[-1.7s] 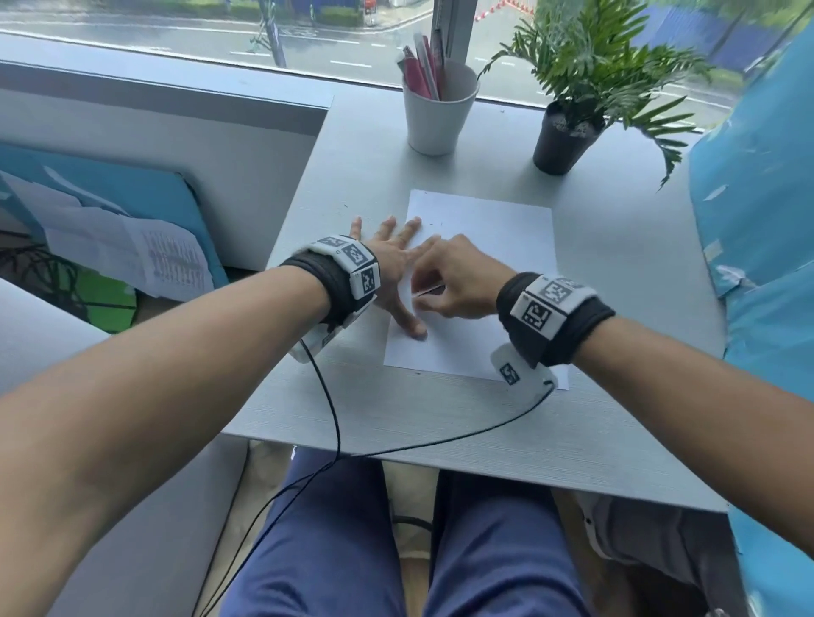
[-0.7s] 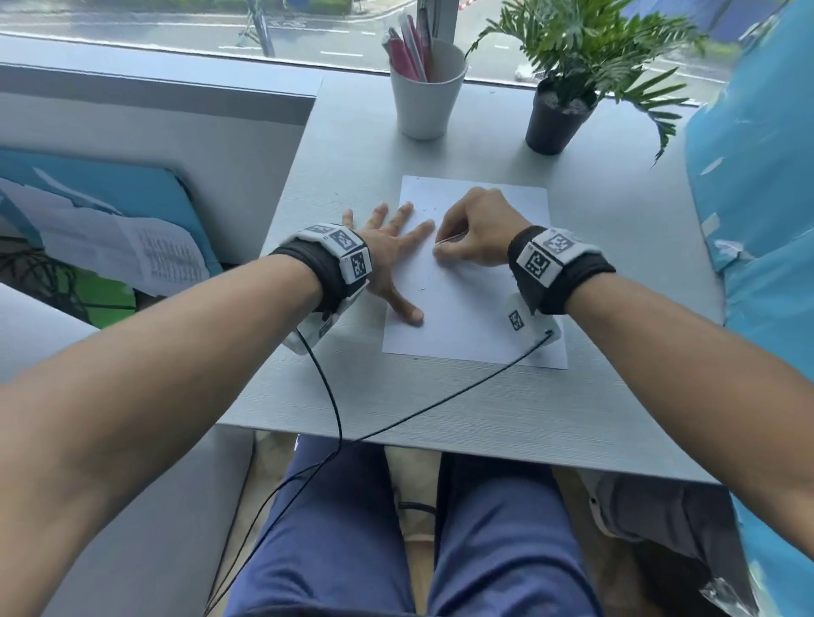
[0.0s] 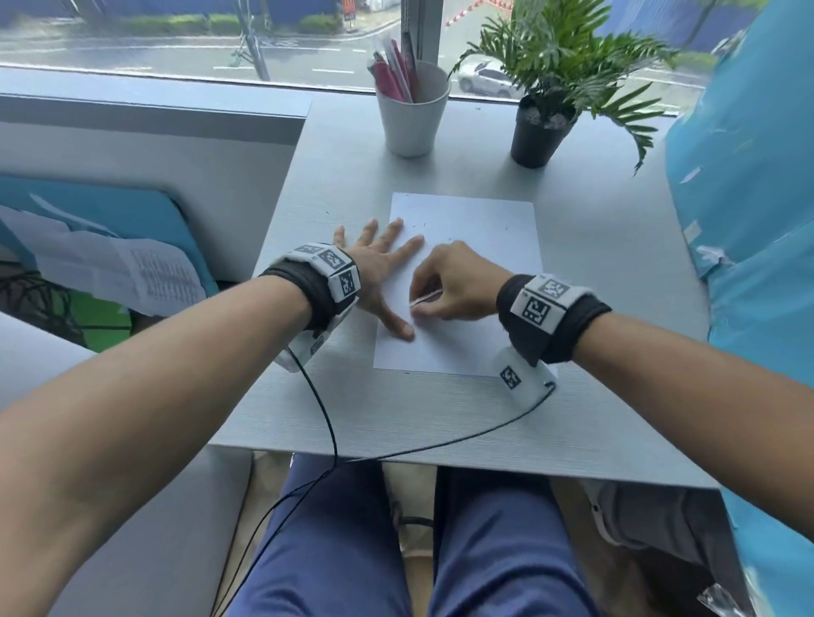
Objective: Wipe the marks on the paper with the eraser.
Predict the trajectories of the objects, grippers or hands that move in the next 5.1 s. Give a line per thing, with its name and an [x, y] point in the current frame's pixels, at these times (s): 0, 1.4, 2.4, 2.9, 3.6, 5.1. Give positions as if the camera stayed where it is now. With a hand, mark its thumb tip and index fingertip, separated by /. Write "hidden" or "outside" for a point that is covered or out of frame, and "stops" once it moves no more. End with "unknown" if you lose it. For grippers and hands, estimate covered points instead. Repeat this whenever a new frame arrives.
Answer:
white eraser with blue sleeve: [425, 298] [508, 265] [507, 264] [507, 265] [422, 239] [457, 230]
left hand: [413, 338]/[418, 234] [478, 401]/[504, 332] [461, 292]/[437, 222] [425, 285]/[382, 209] [420, 317]/[405, 213] [421, 330]/[441, 226]
right hand: [419, 308]/[417, 306] [497, 271]/[497, 270] [497, 273]/[497, 271] [498, 274]/[498, 272] [411, 247]/[408, 247] [445, 239]/[446, 235]

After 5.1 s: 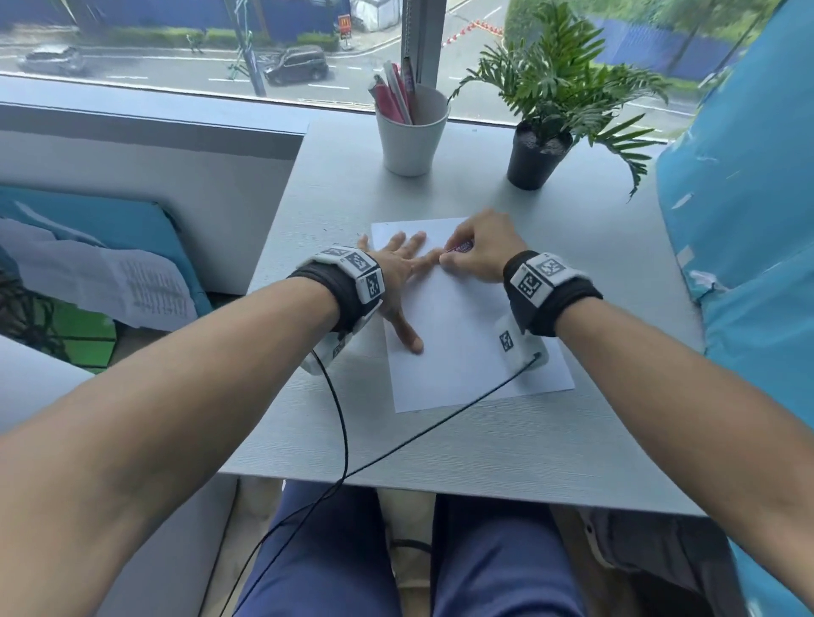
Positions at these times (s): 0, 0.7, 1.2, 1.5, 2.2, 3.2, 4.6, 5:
white paper sheet: [464, 309] [465, 310] [465, 310] [465, 310] [465, 310] [443, 329] [432, 325] [443, 330]
white eraser with blue sleeve: [455, 251] [440, 296] [452, 277] [454, 286] [486, 257] [473, 280] [501, 307] [499, 307]
left hand: [419, 351]/[439, 246] [418, 354]/[438, 245] [417, 358]/[445, 248] [419, 357]/[449, 247] [417, 358]/[452, 247] [426, 376]/[444, 268] [487, 432]/[509, 364] [440, 382]/[418, 303]
right hand: [443, 260]/[444, 256] [435, 308]/[431, 306] [446, 289]/[444, 290] [447, 296]/[447, 295] [473, 269]/[476, 269] [461, 293]/[465, 287] [489, 314]/[487, 306] [489, 313]/[486, 306]

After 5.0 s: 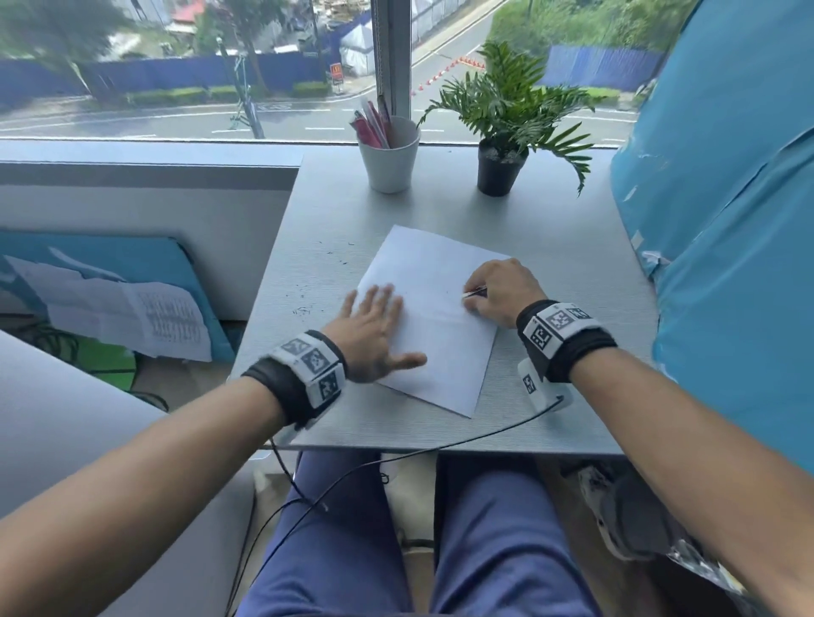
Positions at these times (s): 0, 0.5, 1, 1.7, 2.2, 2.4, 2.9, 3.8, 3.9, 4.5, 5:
white paper sheet: [426, 315] [425, 315] [422, 321] [434, 321] [443, 318] [447, 318] [453, 339] [450, 322] [448, 320] [451, 321] [440, 317]
white eraser with blue sleeve: [474, 294] [476, 296] [477, 297] [481, 292] [491, 290] [480, 279] [457, 280] [458, 310] [459, 311] [513, 341] [506, 338]
left hand: [424, 356]/[402, 294] [399, 320]/[359, 270] [406, 301]/[363, 256] [427, 295]/[400, 238] [447, 290]/[442, 250] [425, 287]/[389, 241] [430, 317]/[427, 278] [386, 353]/[371, 301] [363, 336]/[338, 288] [439, 425]/[449, 368] [508, 432]/[525, 388]
right hand: [466, 299]/[464, 294] [463, 310]/[461, 296] [467, 309]/[468, 296] [473, 305]/[470, 299] [486, 299]/[482, 295] [484, 286]/[478, 283] [454, 284]/[452, 282] [453, 313]/[451, 308] [451, 317]/[450, 313] [505, 355]/[502, 344] [499, 344]/[494, 339]

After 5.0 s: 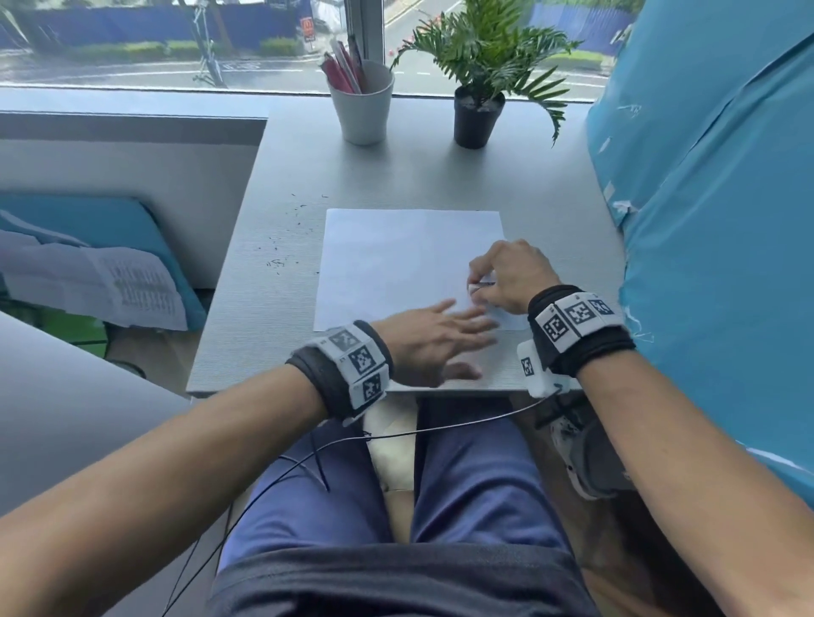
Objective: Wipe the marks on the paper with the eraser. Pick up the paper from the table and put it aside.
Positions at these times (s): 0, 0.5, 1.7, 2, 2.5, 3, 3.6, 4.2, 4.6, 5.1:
white paper sheet: [415, 268] [415, 268] [347, 207] [334, 112] [576, 138] [591, 168] [602, 170] [615, 165] [584, 160] [573, 229]
white eraser with blue sleeve: [481, 285] [481, 287] [452, 231] [460, 171] [600, 209] [604, 241] [618, 226] [629, 224] [602, 219] [583, 284]
left hand: [481, 370]/[498, 330] [373, 244]/[350, 198] [279, 183]/[262, 142] [233, 139]/[233, 124] [444, 331]/[465, 293] [374, 339]/[370, 279] [489, 368]/[494, 309] [466, 364]/[475, 302] [391, 433]/[432, 377] [448, 377]/[467, 320]
right hand: [473, 291]/[469, 286] [477, 296]/[471, 290] [443, 237]/[446, 228] [428, 145]/[439, 139] [610, 167]/[615, 176] [619, 197]/[622, 210] [639, 175]/[636, 184] [653, 167]/[646, 181] [626, 165]/[621, 181] [582, 261]/[611, 258]

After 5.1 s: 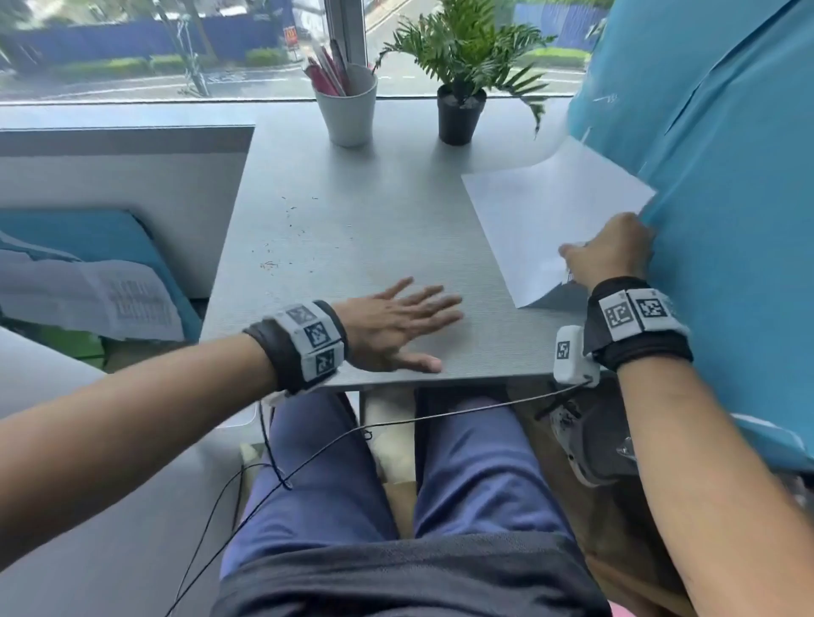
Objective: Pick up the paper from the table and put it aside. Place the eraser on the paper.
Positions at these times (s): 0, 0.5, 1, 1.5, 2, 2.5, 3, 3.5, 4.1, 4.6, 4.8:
white paper sheet: [557, 219] [517, 237] [523, 240] stops
white eraser with blue sleeve: [568, 271] [559, 290] hidden hidden hidden hidden hidden hidden hidden hidden [522, 251]
left hand: [441, 366]/[458, 311] [438, 320]/[449, 274] [390, 264]/[365, 215] [477, 238]/[465, 202] [455, 235]/[436, 191] [370, 229]/[340, 198] [352, 179]/[341, 157] [278, 212]/[290, 177] [256, 258]/[274, 219] [399, 273]/[394, 233] [311, 263]/[302, 222]
right hand: [566, 248]/[594, 244] [530, 257]/[552, 256] [505, 258]/[518, 255] [491, 260]/[515, 231] [493, 258]/[516, 234] [493, 259]/[515, 237] [395, 188]/[421, 172] [308, 233]/[320, 194] [314, 213]/[320, 179] [424, 237]/[426, 200] [376, 251]/[401, 217]

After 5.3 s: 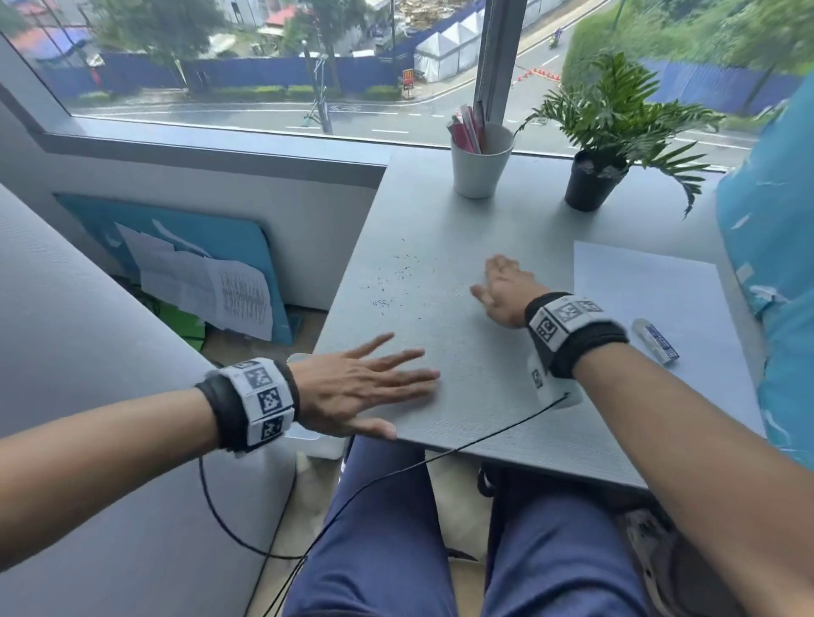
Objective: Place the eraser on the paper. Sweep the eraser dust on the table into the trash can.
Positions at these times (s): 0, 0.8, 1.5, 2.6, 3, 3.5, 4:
dark eraser dust: [392, 280] [407, 260] hidden hidden hidden [407, 281] [398, 275]
left hand: [396, 433]/[436, 384] [452, 338]/[460, 291] [434, 275]/[428, 235] [458, 303]/[451, 260] [468, 288]/[448, 241] [411, 313]/[400, 265] [364, 357]/[399, 311]
right hand: [474, 290]/[491, 261] [597, 395]/[598, 344] [626, 460]/[654, 473] [622, 447]/[653, 467] [624, 457]/[657, 476] stops

